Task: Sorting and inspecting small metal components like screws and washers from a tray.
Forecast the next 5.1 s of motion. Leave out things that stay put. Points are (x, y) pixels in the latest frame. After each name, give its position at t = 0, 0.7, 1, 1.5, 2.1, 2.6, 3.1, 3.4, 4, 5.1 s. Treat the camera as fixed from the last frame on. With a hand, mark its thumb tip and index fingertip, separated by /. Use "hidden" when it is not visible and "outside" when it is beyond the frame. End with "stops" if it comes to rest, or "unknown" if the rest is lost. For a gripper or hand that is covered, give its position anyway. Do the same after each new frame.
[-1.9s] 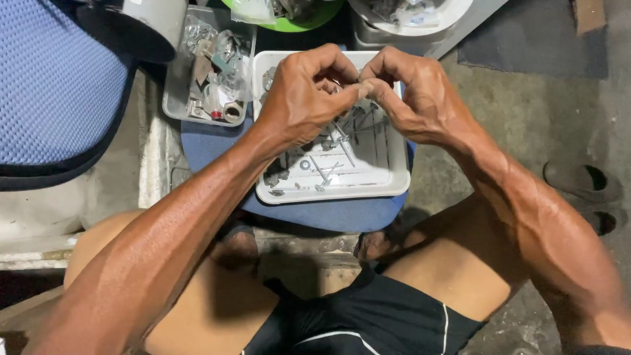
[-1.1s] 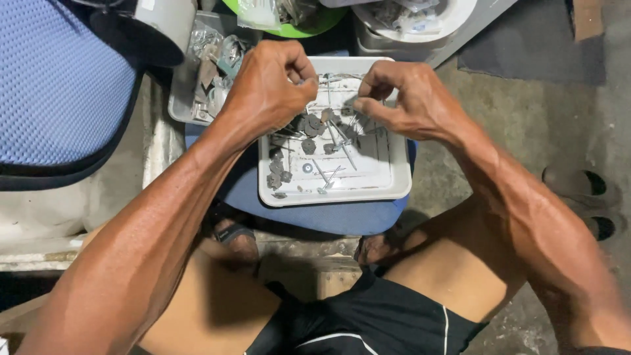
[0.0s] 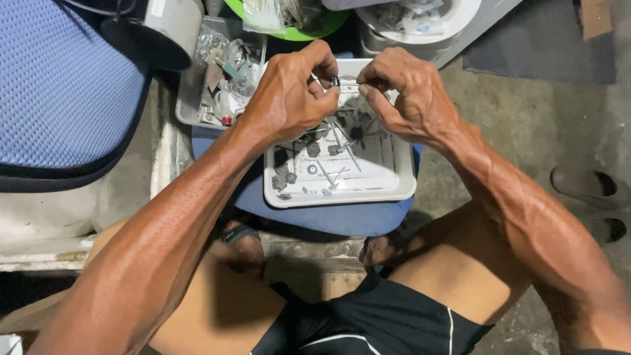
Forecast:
silver roofing nail: (347, 84) (358, 86) (372, 84) hidden hidden hidden hidden hidden hidden hidden
left hand: (332, 86)/(332, 81) (344, 85)/(347, 70) (352, 85)/(360, 67) (310, 87)/(312, 76) (311, 99)/(307, 94) (340, 86)/(342, 93) (343, 87)/(341, 97) (343, 96)/(348, 102) (345, 85)/(338, 90) (294, 101)/(304, 100)
right hand: (368, 84)/(371, 88) (358, 87)/(356, 65) (367, 89)/(367, 63) (385, 73)/(383, 71) (381, 88)/(379, 75) (373, 82)/(370, 77) (382, 87)/(379, 83) (360, 97)/(357, 90) (384, 83)/(388, 80) (337, 154)/(330, 146)

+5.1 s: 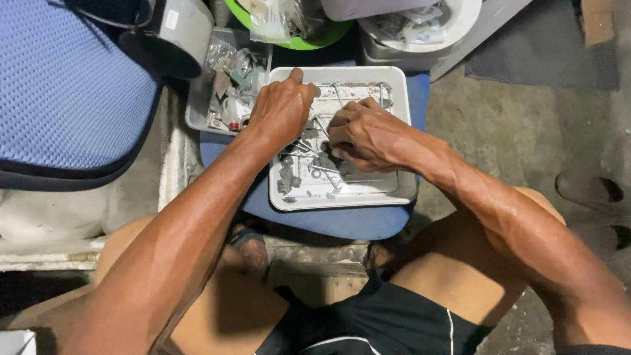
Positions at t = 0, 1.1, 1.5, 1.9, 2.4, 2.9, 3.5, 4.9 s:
left hand: (297, 105)/(307, 104) (324, 91)/(313, 101) (272, 121)/(290, 129) (308, 178)/(307, 169) (305, 133)/(301, 129) (300, 139)/(295, 138) (332, 129)/(338, 129) (354, 102)/(351, 97)
right hand: (339, 155)/(332, 148) (359, 88)/(356, 87) (322, 136)/(324, 127) (358, 126)/(359, 115) (359, 170)/(348, 155) (379, 117)/(373, 126) (367, 142)/(370, 142) (385, 117)/(377, 112)

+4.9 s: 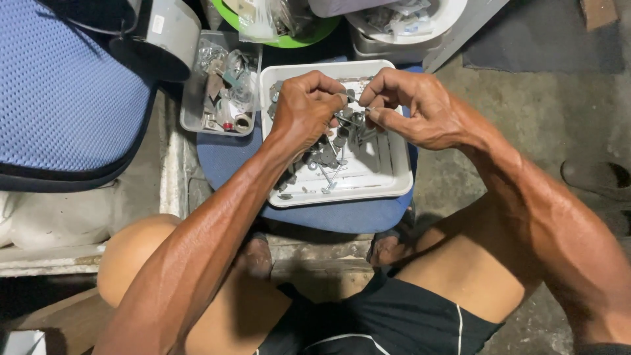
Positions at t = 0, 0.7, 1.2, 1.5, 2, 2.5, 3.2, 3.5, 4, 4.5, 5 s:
silver roofing nail: hidden hidden hidden hidden hidden hidden (355, 78) (354, 84) (334, 90) hidden hidden
dark gray rubber washer: hidden hidden hidden hidden hidden (319, 78) (313, 79) (331, 90) (329, 90) hidden hidden
left hand: (344, 99)/(340, 94) (356, 102)/(360, 104) (323, 96)/(332, 103) (319, 84)/(321, 93) (336, 98)/(338, 100) (320, 78)/(320, 74) (311, 79)/(308, 79) (326, 89)/(323, 88) (326, 83)/(327, 84) (320, 157)/(321, 160) (322, 155)/(321, 159)
right hand: (372, 113)/(365, 108) (366, 102)/(362, 76) (354, 129)/(352, 125) (347, 137)/(345, 134) (350, 93)/(352, 101) (329, 124)/(325, 120) (354, 83)/(352, 83) (354, 87)/(349, 83) (333, 97)/(325, 63) (338, 140)/(337, 131) (349, 115)/(353, 113)

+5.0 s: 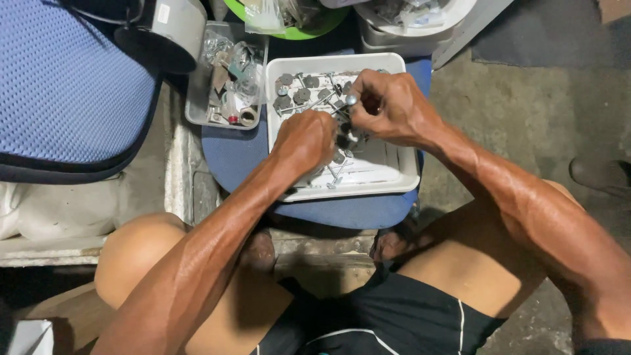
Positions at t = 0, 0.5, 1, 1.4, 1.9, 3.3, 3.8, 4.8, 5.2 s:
silver roofing nail: (348, 102) (362, 96) (344, 97) (351, 94) hidden hidden hidden hidden hidden
left hand: (327, 149)/(326, 153) (333, 108)/(331, 108) (333, 98)/(336, 98) (341, 95)/(343, 95) (333, 151)/(332, 144) (341, 116)/(348, 110) (332, 119)/(340, 118) (329, 113)/(332, 109) (332, 117)/(339, 112)
right hand: (355, 108)/(360, 106) (361, 98)/(357, 95) (352, 101)/(340, 85) (349, 98)/(344, 79) (353, 153)/(357, 143) (366, 122)/(359, 117) (366, 87)/(367, 70) (366, 135)/(363, 130) (364, 133)/(359, 127)

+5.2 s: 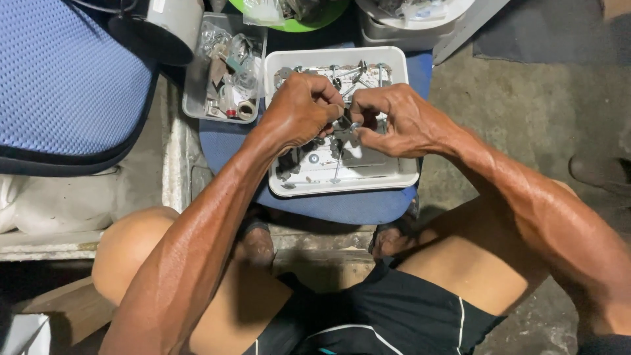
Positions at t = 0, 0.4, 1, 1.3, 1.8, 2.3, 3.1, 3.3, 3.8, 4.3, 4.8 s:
silver roofing nail: (352, 123) (355, 98) hidden hidden hidden hidden hidden hidden hidden hidden hidden
silver roofing nail: hidden hidden hidden (371, 89) (371, 97) (361, 104) hidden hidden hidden hidden hidden
silver roofing nail: hidden hidden hidden hidden hidden hidden hidden hidden (357, 104) (359, 100) (363, 80)
left hand: (332, 112)/(338, 107) (335, 106)/(342, 102) (297, 127)/(301, 130) (338, 130)/(344, 122) (339, 97)/(342, 92) (340, 101)/(346, 96) (323, 137)/(312, 133) (309, 116)/(315, 135) (341, 99)/(345, 94) (349, 100)/(357, 97) (342, 89)/(350, 86)
right hand: (363, 129)/(359, 122) (363, 97)/(363, 87) (392, 125)/(388, 128) (392, 106)/(389, 94) (381, 101)/(376, 95) (370, 115)/(363, 109) (393, 112)/(395, 118) (393, 121)/(389, 116) (366, 113)/(373, 115) (371, 104)/(363, 92) (368, 73)/(370, 69)

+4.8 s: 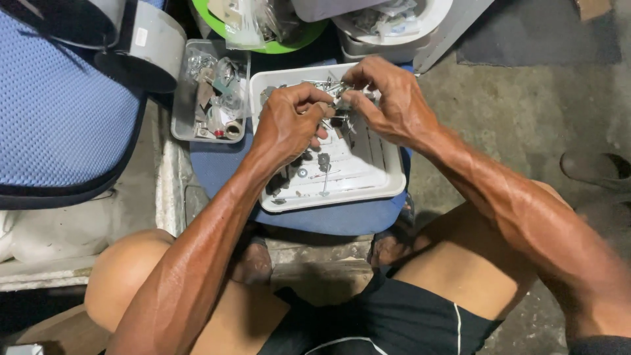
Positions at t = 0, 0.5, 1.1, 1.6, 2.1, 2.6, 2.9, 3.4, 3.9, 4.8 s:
silver roofing nail: hidden hidden hidden hidden (338, 118) (338, 119) (328, 112) (342, 86) hidden hidden
left hand: (325, 106)/(333, 103) (305, 118)/(304, 137) (292, 128)/(299, 141) (308, 120)/(316, 120) (319, 111)/(323, 101) (325, 115)/(334, 107) (320, 102)/(325, 94) (310, 106)/(319, 103) (278, 142)/(286, 146) (323, 112)/(325, 110)
right hand: (348, 90)/(350, 86) (361, 115)/(357, 113) (369, 110)/(370, 109) (361, 119)/(360, 117) (347, 124)/(352, 122) (344, 123)/(349, 126) (334, 117)/(335, 110) (346, 87)/(351, 61) (361, 122)/(356, 121) (350, 128)/(351, 133)

